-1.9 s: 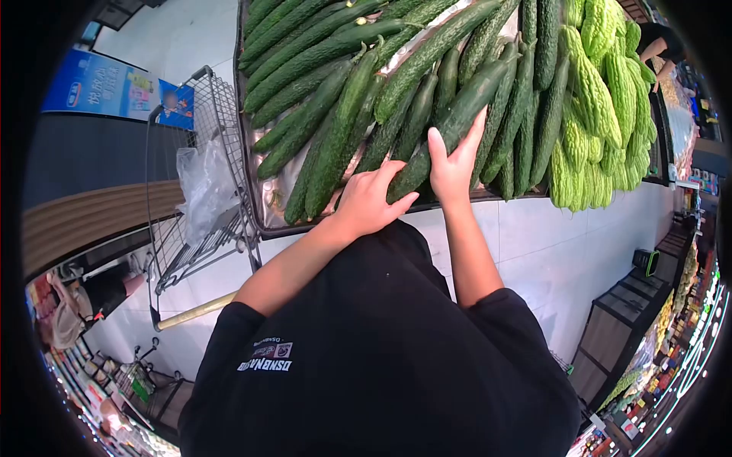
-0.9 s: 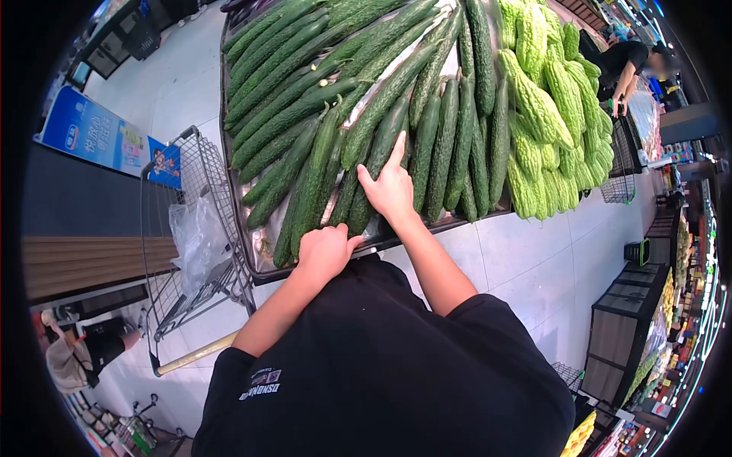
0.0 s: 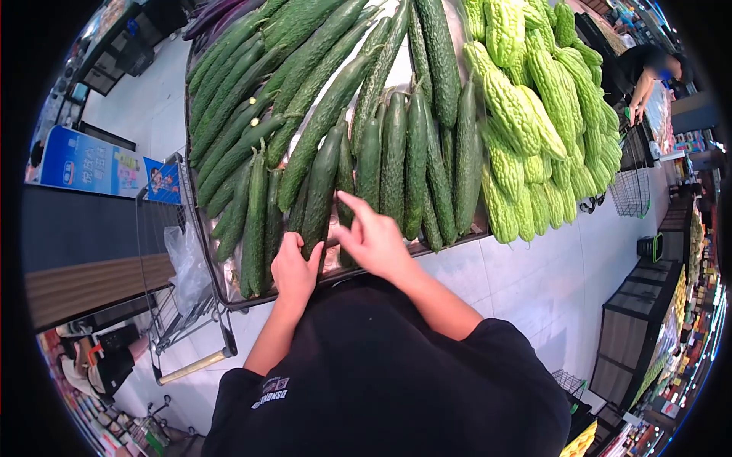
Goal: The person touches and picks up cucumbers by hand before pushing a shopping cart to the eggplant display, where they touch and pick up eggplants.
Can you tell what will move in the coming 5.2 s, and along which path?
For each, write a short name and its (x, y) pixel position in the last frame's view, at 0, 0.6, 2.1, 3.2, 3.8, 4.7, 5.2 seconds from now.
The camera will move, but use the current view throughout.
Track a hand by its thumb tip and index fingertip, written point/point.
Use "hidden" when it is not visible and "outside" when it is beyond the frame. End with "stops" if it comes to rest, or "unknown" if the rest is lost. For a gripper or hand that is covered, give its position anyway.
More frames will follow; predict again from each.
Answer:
left hand: (319, 247)/(300, 243) (320, 237)/(295, 218) (325, 233)/(298, 209) (325, 234)/(300, 211) (320, 247)/(299, 219) (259, 292)/(239, 276) (261, 296)/(236, 265)
right hand: (339, 232)/(343, 195) (400, 118)/(428, 103) (422, 98)/(431, 77) (421, 75)/(407, 79) (322, 263)/(314, 258) (311, 235)/(330, 230) (307, 257)/(342, 224)

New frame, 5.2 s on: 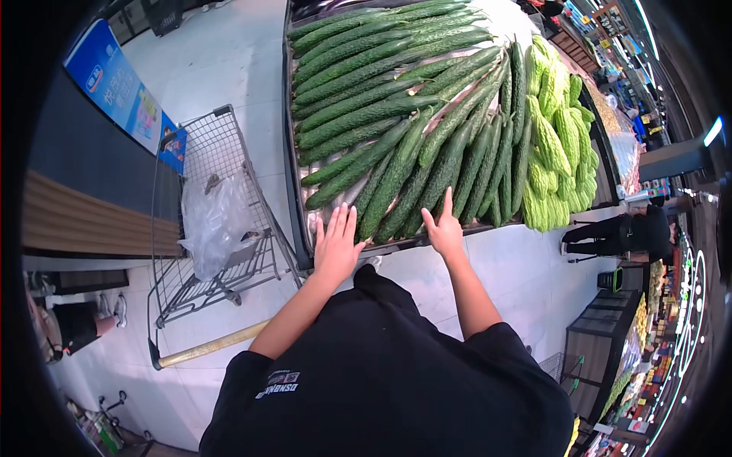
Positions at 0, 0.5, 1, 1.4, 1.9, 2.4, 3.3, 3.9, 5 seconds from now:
wire shopping cart: (217, 228) (217, 228) (217, 228) (215, 226) (206, 233) (199, 221) (197, 153) (199, 118) (206, 50)
left hand: (362, 246)/(351, 208) (333, 245)/(325, 228) (194, 347)/(174, 343) (161, 360)/(153, 361) (160, 336)/(161, 336) (155, 316)/(154, 317) (132, 232)/(132, 234) (163, 170)/(162, 173) (208, 90)/(206, 91)
right hand: (423, 210)/(456, 188) (419, 226)/(418, 216) (379, 231)/(376, 226) (308, 303)/(298, 286) (256, 308)/(257, 290) (248, 286)/(253, 272) (221, 200)/(228, 200) (218, 155)/(224, 155) (216, 87)/(224, 85)

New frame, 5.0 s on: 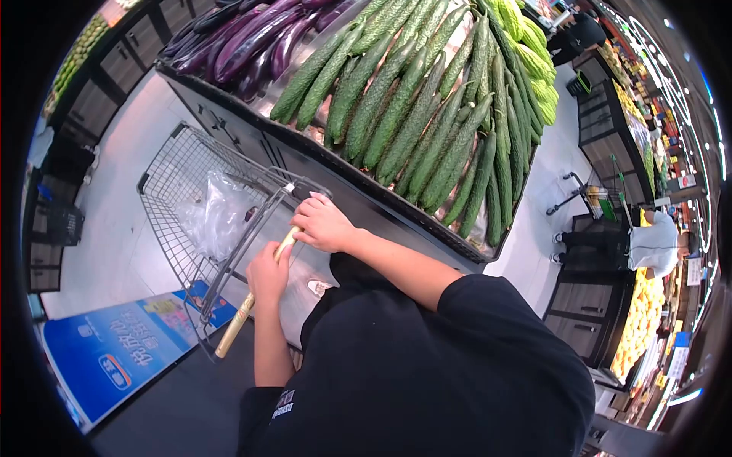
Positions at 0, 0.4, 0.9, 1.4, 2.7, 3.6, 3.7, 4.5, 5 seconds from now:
wire shopping cart: (215, 217) (228, 166) (240, 136) (270, 94) stops
slender dark ridged cucumber: (412, 123) (412, 123) (412, 123) (412, 123) (417, 118) (422, 99) stops
long bright green cucumber: (395, 109) (395, 109) (395, 109) (395, 109) (400, 101) (407, 90) stops
left hand: (288, 247)/(279, 248) (268, 233)/(255, 239) (285, 180)/(273, 180) (328, 131)/(321, 131) (400, 114)/(391, 88) (411, 96)/(403, 71) (413, 95)/(405, 70) (384, 96)/(377, 71) (384, 101)/(377, 70)
right hand: (295, 236)/(296, 226) (396, 139)/(429, 120) (388, 138)/(432, 115) (396, 138)/(435, 118) (398, 138)/(428, 119) (412, 117)/(447, 101) (415, 123)/(448, 105) (419, 148)/(443, 130) (405, 122)/(434, 103)

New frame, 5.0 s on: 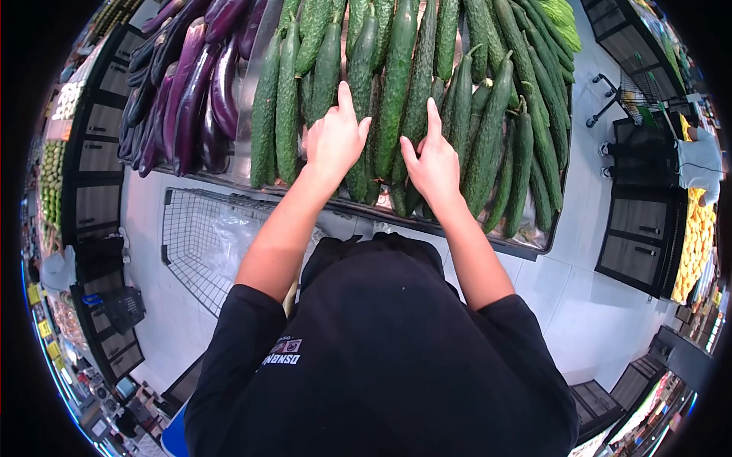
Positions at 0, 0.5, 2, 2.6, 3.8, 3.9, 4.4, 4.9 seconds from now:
thick bumpy cucumber: (489, 135) (489, 135) (489, 135) (489, 135) (483, 148) (486, 142) (484, 140) (466, 128)
tapered green cucumber: (461, 114) (461, 114) (461, 114) (459, 129) (443, 120) stops
left hand: (368, 121)/(338, 83) (366, 112)/(338, 83) (339, 93)/(313, 75) (326, 105)/(306, 91) (304, 164)/(296, 151) (312, 168)/(305, 154) (376, 184)/(374, 167) (386, 200)/(384, 183)
right hand: (406, 141)/(436, 101) (401, 142)/(437, 97) (442, 177)/(453, 146) (454, 141)/(470, 100) (472, 119)/(491, 85) (490, 132)/(510, 102) (469, 158)/(501, 120) (451, 142)/(475, 105)

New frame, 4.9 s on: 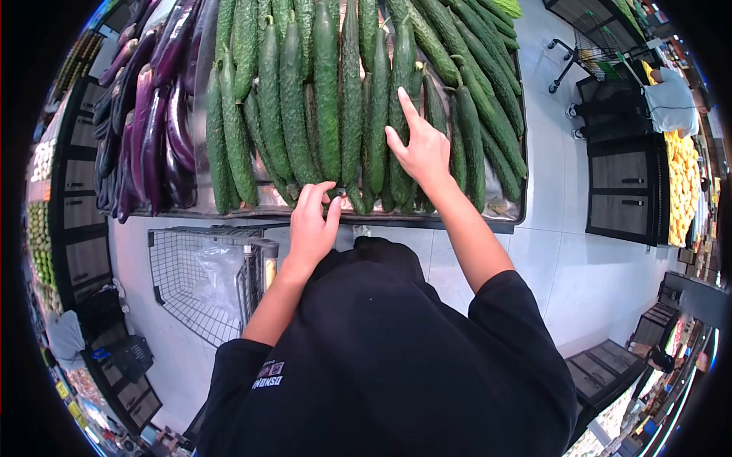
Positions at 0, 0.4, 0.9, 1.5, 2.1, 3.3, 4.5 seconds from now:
thick bumpy cucumber: (401, 114) (401, 116) (401, 116) (401, 116) (401, 116) (428, 104) (424, 110)
short smooth cucumber: (471, 146) (466, 130) (473, 139) (478, 135) (463, 120) stops
left hand: (336, 200)/(332, 185) (329, 227)/(325, 214) (372, 225)/(368, 212) (449, 192)/(432, 167) (445, 193)/(427, 182) (439, 145)/(412, 111) (436, 142)/(401, 117)
right hand: (390, 131)/(404, 90) (462, 154)/(481, 128) (469, 179)/(495, 150) (478, 184)/(493, 148) (454, 165)/(475, 124) (450, 166)/(473, 121) (445, 163)/(470, 119)

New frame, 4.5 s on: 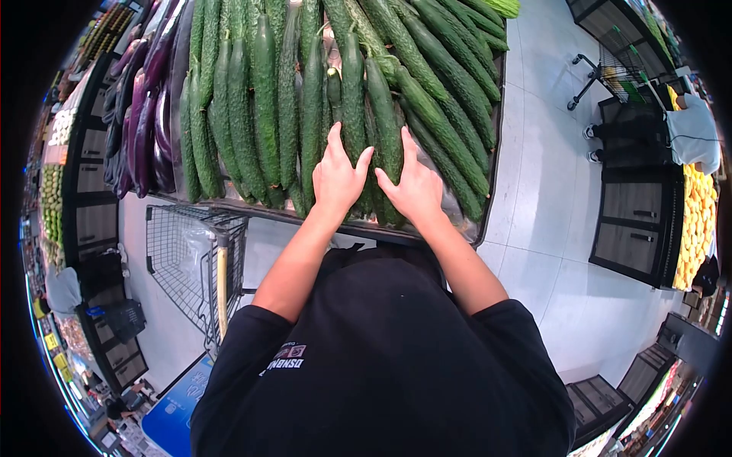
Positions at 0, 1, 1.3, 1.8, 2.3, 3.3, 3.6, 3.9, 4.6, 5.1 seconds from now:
long green cucumber with curled stem: (444, 129) (436, 122) (451, 125) (491, 122) (483, 118) (503, 122) (480, 114) (440, 123) (437, 138) (437, 138)
left hand: (369, 151)/(334, 124) (454, 207)/(446, 207) (466, 215)/(451, 222) (463, 192)/(471, 186) (446, 205)/(450, 201) (468, 179)/(467, 178) (464, 200)/(475, 188) (435, 229)/(448, 213) (411, 204)/(400, 199) (341, 212)/(334, 211)
right hand: (379, 174)/(411, 126) (452, 164)/(470, 148) (469, 171)/(484, 158) (492, 177)/(507, 167) (486, 173)/(501, 162) (503, 172)/(522, 164) (485, 165)/(503, 156) (448, 170)/(469, 160) (500, 160)/(503, 154) (382, 177)/(387, 178)

